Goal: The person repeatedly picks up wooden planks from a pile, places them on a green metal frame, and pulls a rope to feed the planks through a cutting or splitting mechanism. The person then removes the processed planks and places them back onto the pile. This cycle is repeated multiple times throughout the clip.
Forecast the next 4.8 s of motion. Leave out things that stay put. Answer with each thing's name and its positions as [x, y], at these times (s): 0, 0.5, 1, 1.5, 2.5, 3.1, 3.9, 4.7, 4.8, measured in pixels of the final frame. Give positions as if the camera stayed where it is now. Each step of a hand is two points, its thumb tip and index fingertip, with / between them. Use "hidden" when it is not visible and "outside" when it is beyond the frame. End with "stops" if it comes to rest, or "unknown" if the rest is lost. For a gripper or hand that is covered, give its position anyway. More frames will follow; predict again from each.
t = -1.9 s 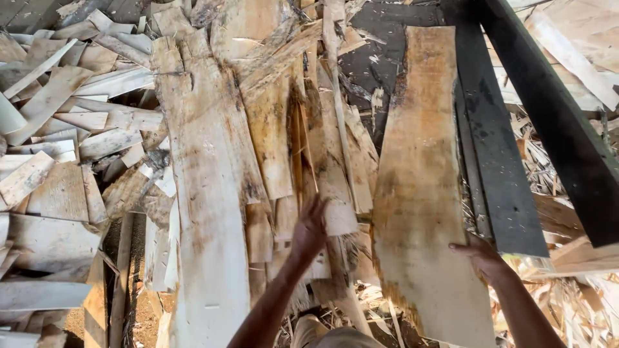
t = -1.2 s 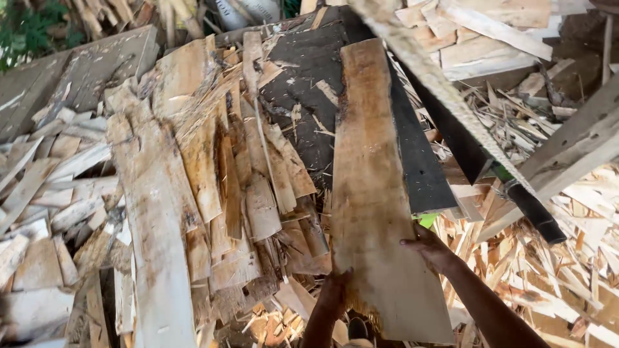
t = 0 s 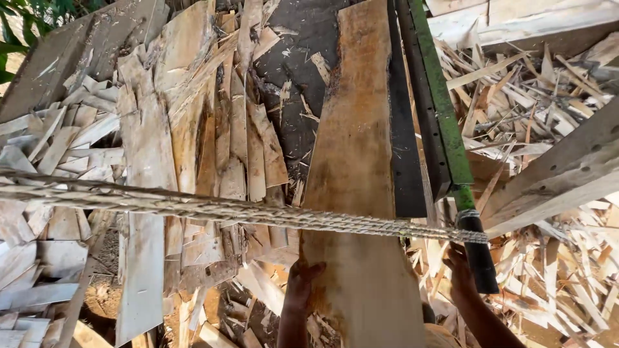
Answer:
tan wood veneer sheet: [356, 174] [369, 152] [369, 139] [374, 122] [371, 108] [367, 111] [347, 141] [341, 122] [343, 111]
green cutter blade lever with black handle: [440, 121] [437, 103] [431, 96] [429, 97] [438, 106] [428, 114] [436, 114] [434, 104] [433, 107]
left hand: [320, 267]/[316, 266] [364, 251]/[365, 245] [366, 231]/[362, 228] [368, 217]/[370, 216] [368, 175]/[367, 173] [364, 177]/[361, 174] [331, 240]/[316, 229] [363, 215]/[357, 203] [354, 216]/[348, 203]
right hand: [451, 250]/[454, 243] [494, 237]/[474, 225] [446, 231]/[455, 220] [439, 227]/[448, 210] [458, 234]/[472, 225] [454, 250]/[463, 230] [457, 248]/[472, 231] [447, 240]/[466, 229] [445, 240]/[462, 227]

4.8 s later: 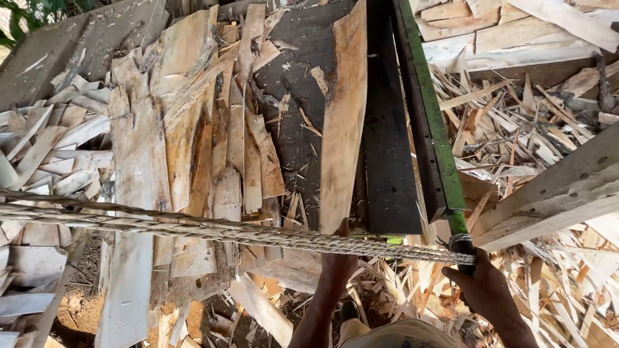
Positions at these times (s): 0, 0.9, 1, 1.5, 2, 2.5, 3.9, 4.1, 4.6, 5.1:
tan wood veneer sheet: [343, 130] [374, 151] [372, 154] [371, 143] [381, 150] [373, 138] [371, 127] [362, 129] [374, 139] [385, 126]
green cutter blade lever with black handle: [430, 130] [430, 126] [428, 128] [426, 123] [418, 119] [406, 124] [410, 131] [413, 125] [426, 134] [428, 141]
left hand: [351, 238]/[345, 223] [361, 264]/[361, 259] [364, 269]/[363, 264] [362, 248]/[353, 227] [365, 279]/[367, 271] [371, 252]/[367, 233] [367, 204]/[355, 186] [363, 205]/[354, 191] [360, 200]/[359, 202] [377, 203]/[375, 206]
right hand: [443, 268]/[460, 255] [448, 264]/[461, 252] [447, 263]/[459, 250] [447, 261]/[462, 251] [450, 255]/[459, 242] [438, 257]/[446, 241] [434, 269]/[446, 264] [442, 262]/[451, 256] [451, 249]/[456, 246] [445, 261]/[444, 253]

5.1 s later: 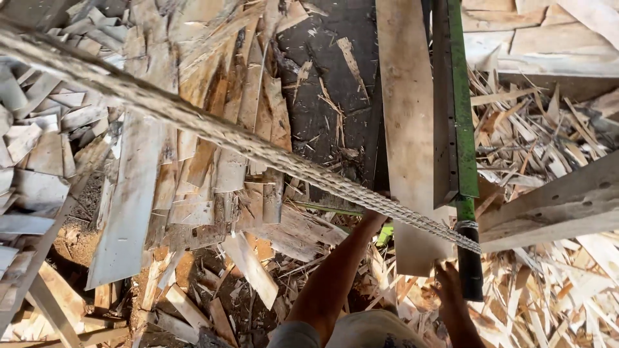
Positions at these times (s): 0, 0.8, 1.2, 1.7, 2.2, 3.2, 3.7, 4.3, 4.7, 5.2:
tan wood veneer sheet: [408, 121] [305, 130] [157, 187] outside stops
pale wood veneer sheet with split end: [137, 145] [137, 145] [137, 145] [137, 145] [137, 145] [137, 145] [145, 141] [171, 157] [173, 155] [262, 131]
left hand: [384, 197]/[382, 199] [319, 220]/[319, 215] [185, 264]/[186, 253] [12, 305]/[21, 315] [228, 275]/[237, 269] [209, 269]/[229, 262] [138, 259]/[149, 257] [147, 279]/[177, 274] [159, 254]/[171, 248] [210, 238]/[218, 229]
right hand: [442, 263]/[442, 256] [383, 266]/[384, 252] [306, 258]/[306, 244] [57, 286]/[54, 257] [238, 291]/[239, 291] [310, 279]/[311, 275] [190, 253]/[197, 247] [186, 228]/[197, 214] [186, 232]/[196, 215] [270, 234]/[279, 221]

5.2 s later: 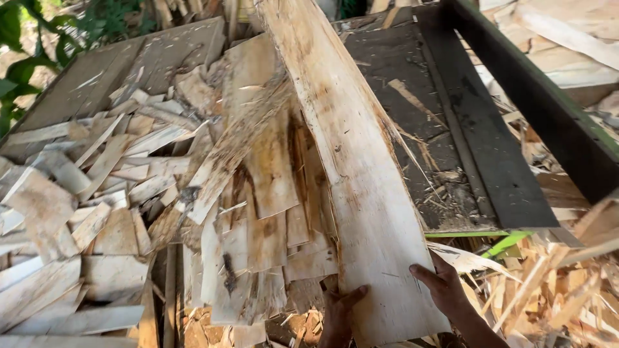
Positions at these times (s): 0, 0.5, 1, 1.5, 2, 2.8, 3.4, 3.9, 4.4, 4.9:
pale wood veneer sheet with split end: [360, 164] [481, 174] [499, 163] [514, 150] [514, 145] [517, 135] [509, 141] [497, 136] [492, 135] [509, 148]
green cutter blade lever with black handle: [542, 111] [542, 111] [542, 111] [561, 114] [569, 101] [580, 96] [590, 104] [549, 126] [602, 107] [608, 109]
left hand: [365, 287]/[362, 276] [466, 290]/[461, 277] [498, 305]/[484, 291] [524, 301]/[505, 286] [535, 299]/[509, 287] [538, 288]/[521, 278] [529, 272]/[514, 262] [510, 254]/[497, 247] [506, 258]/[495, 251] [528, 277]/[512, 269]
right hand: [414, 268]/[411, 253] [509, 272]/[493, 267] [576, 279]/[560, 268] outside outside outside outside [617, 269]/outside outside outside

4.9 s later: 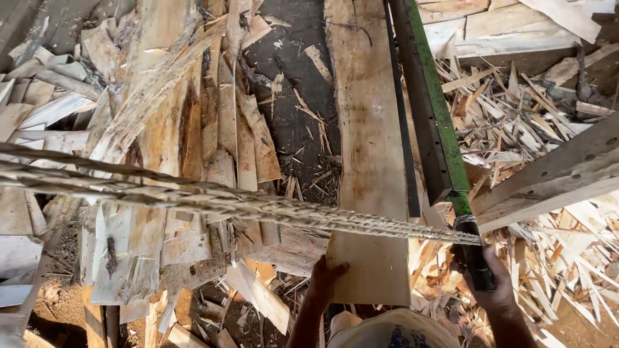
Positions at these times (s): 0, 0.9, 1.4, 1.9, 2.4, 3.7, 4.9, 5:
pale wood veneer sheet with split end: [371, 140] [428, 134] [373, 148] [366, 149] [369, 155] [385, 118] [375, 113] [374, 116]
green cutter blade lever with black handle: [437, 116] [451, 130] [451, 130] [434, 118] [422, 117] [440, 96] [426, 100] [434, 98]
left hand: [347, 265]/[345, 255] [404, 239]/[401, 215] [370, 240]/[370, 231] [367, 251]/[358, 229] [368, 263]/[363, 241] [381, 200]/[376, 189] [374, 189]/[363, 177] [370, 193]/[361, 182]
right hand: [481, 247]/[460, 238] [439, 238]/[452, 197] [370, 274]/[371, 245] [488, 243]/[467, 233] [459, 247]/[462, 232] [470, 241]/[477, 224] [455, 249]/[461, 236] [456, 245]/[464, 231]

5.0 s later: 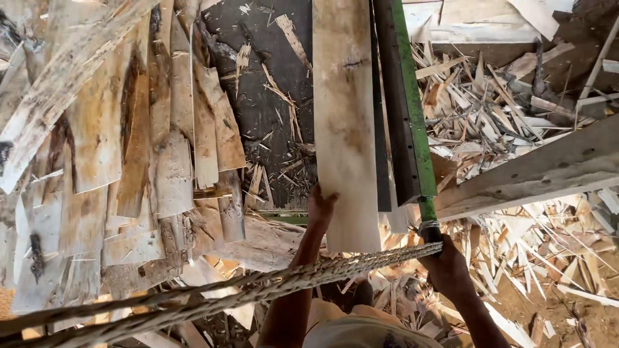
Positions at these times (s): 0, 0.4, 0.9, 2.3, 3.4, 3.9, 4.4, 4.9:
pale wood veneer sheet with split end: [345, 111] [337, 122] [316, 101] [323, 134] [341, 134] [305, 140] [133, 181] outside
green cutter blade lever with black handle: [410, 106] [422, 107] [422, 111] [420, 117] [415, 115] [396, 95] hidden hidden
left hand: [338, 193]/[330, 180] [315, 215]/[313, 205] [309, 223]/[309, 201] [317, 248]/[315, 227] [323, 239]/[326, 225] [298, 245]/[297, 230] [200, 287]/[196, 273] outside
right hand: [421, 253]/[429, 238] [429, 247]/[434, 243] [433, 253]/[439, 245] [427, 250]/[431, 245] [464, 262]/[430, 247] [328, 282]/[332, 266] [282, 276]/[278, 260] [116, 333]/[117, 315]

